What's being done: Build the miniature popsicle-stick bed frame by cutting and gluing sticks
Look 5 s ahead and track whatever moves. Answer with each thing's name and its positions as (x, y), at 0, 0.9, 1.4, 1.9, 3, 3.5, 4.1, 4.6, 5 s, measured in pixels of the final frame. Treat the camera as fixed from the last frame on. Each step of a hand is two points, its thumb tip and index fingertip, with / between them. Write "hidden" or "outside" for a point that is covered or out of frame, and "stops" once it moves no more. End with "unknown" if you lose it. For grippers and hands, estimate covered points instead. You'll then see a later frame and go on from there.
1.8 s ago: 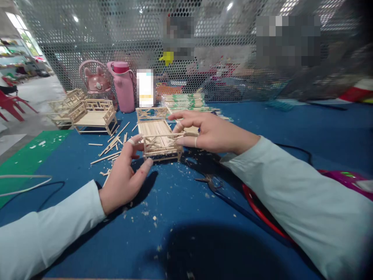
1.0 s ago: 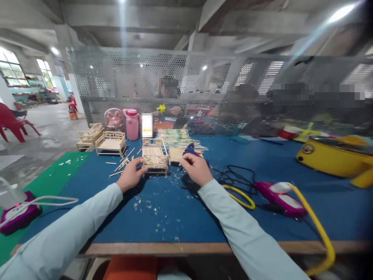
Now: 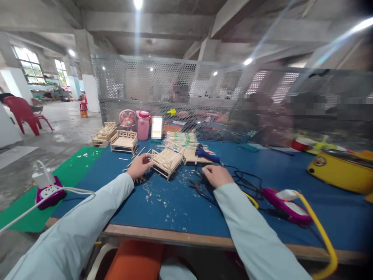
miniature wooden stick bed frame: (167, 162) (167, 160) (165, 159) (165, 160) (174, 163) (170, 160) (170, 163) (174, 165) (174, 165)
blue-handled cutting pliers: (201, 188) (201, 188) (201, 188) (201, 188) (201, 188) (189, 179) (193, 173) (197, 176) (200, 176)
left hand: (154, 164)/(154, 159) (165, 174)/(155, 175) (156, 171)/(150, 174) (158, 171)/(151, 172) (160, 173)/(156, 175) (156, 170)/(154, 172) (153, 171)/(150, 176) (145, 168)/(149, 167) (130, 170)/(130, 171)
right hand: (203, 171)/(202, 175) (220, 188)/(221, 187) (199, 165)/(199, 166) (200, 151)/(197, 152) (216, 194)/(211, 194) (199, 187)/(200, 185) (196, 180)/(197, 182) (201, 171)/(199, 172) (203, 164)/(202, 163)

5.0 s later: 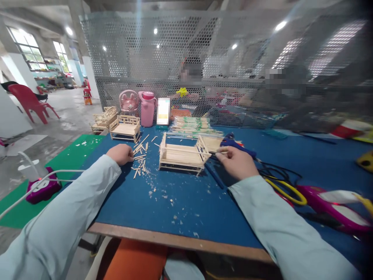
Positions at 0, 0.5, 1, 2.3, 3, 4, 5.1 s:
blue-handled cutting pliers: (214, 170) (219, 168) (215, 168) hidden (221, 176) (216, 156) (201, 176)
thin wooden stick: hidden (137, 143) (144, 141) (141, 143) (174, 165) (148, 150) (175, 165)
left hand: (131, 160)/(130, 162) (133, 151)/(133, 144) (150, 150)/(150, 144) (148, 144)/(143, 152) (183, 179)/(172, 185) (151, 151)/(159, 163) (175, 171)/(176, 178)
right hand: (217, 154)/(215, 152) (237, 143)/(258, 132) (233, 144)/(254, 133) unknown

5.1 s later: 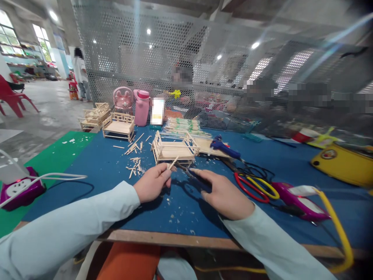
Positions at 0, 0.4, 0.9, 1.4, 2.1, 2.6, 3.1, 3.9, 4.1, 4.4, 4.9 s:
blue-handled cutting pliers: (195, 175) (191, 177) (192, 166) (189, 172) (189, 175) (190, 173) (189, 174) (194, 168) stops
thin wooden stick: (173, 164) (175, 165) (179, 160) (180, 164) (181, 166) (180, 165) (178, 166) (182, 162) (182, 164) (187, 163) (186, 163)
left hand: (174, 170)/(174, 176) (176, 170)/(172, 180) (182, 161)/(179, 171) (179, 169)/(173, 179) (179, 168)/(173, 180) (179, 170)/(177, 180) (181, 172)/(177, 181) (177, 176)/(179, 175) (178, 171)/(175, 182) (180, 170)/(180, 182) (180, 171)/(180, 171)
right hand: (205, 191)/(186, 169) (202, 191)/(181, 173) (199, 179)/(183, 159) (196, 187)/(180, 163) (198, 188)/(181, 166) (198, 187)/(181, 165) (197, 187)/(180, 167) (200, 184)/(186, 162) stops

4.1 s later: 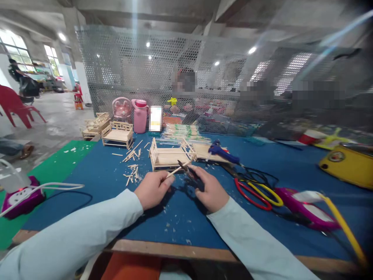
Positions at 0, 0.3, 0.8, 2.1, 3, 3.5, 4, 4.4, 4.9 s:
blue-handled cutting pliers: (191, 174) (195, 174) (193, 173) (198, 166) (195, 168) (190, 173) (187, 178) (181, 177) (182, 177)
thin wooden stick: (178, 170) (182, 169) (181, 169) (183, 163) (180, 167) (175, 171) (175, 171) (172, 167) (171, 169)
left hand: (174, 177)/(171, 189) (175, 176)/(176, 189) (175, 177)/(176, 177) (145, 151)/(146, 148) (151, 161)/(149, 162) (149, 164)/(146, 163) (175, 176)/(170, 187) (171, 169)/(164, 183) (173, 171)/(166, 187)
right hand: (197, 188)/(183, 166) (198, 189)/(184, 167) (198, 188)/(183, 166) (202, 185)/(190, 164) (199, 186)/(187, 164) (197, 189)/(184, 166) (192, 190)/(179, 171) (186, 188)/(178, 169) (190, 187)/(184, 168)

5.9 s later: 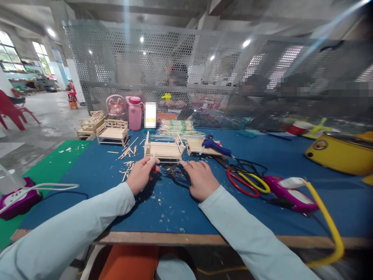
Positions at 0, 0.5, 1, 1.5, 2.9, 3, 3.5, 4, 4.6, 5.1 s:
blue-handled cutting pliers: (179, 172) (197, 158) (195, 159) (186, 165) (177, 174) (176, 174) (182, 170) (186, 174) (180, 173) (177, 176)
thin wooden stick: (154, 158) (157, 164) (171, 173) (162, 161) (164, 164) (164, 163) (161, 164) (161, 167) (163, 168) (166, 170)
left hand: (156, 158)/(159, 163) (168, 166)/(165, 165) (176, 177)/(176, 171) (164, 164)/(162, 174) (164, 164)/(159, 176) (164, 163)/(159, 175) (164, 163)/(164, 178) (166, 170)/(166, 174) (170, 170)/(164, 176) (167, 168)/(160, 182)
right hand: (194, 183)/(180, 163) (188, 169)/(186, 162) (181, 169)/(183, 165) (183, 175)/(178, 159) (183, 185)/(171, 169) (182, 184)/(171, 168) (190, 180)/(182, 165) (198, 187)/(184, 167) (188, 184)/(172, 169) (183, 186)/(174, 172)

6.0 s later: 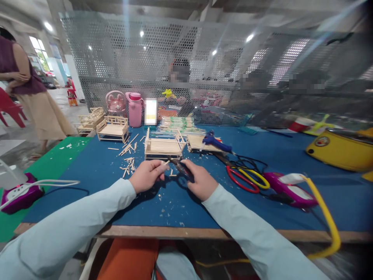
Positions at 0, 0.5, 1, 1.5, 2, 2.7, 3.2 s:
thin wooden stick: (167, 163) (159, 157) (162, 160) (164, 166) (165, 166) (168, 168) (168, 164)
left hand: (170, 165)/(163, 178) (167, 158)/(163, 166) (171, 164)/(168, 165) (173, 170)/(170, 172) (171, 170)/(171, 171) (170, 166)/(164, 182) (169, 164)/(161, 177)
right hand: (188, 181)/(177, 167) (195, 182)/(181, 160) (191, 182)/(178, 159) (191, 183)/(175, 162) (190, 183)/(175, 163) (188, 186)/(172, 168) (183, 182)/(173, 164)

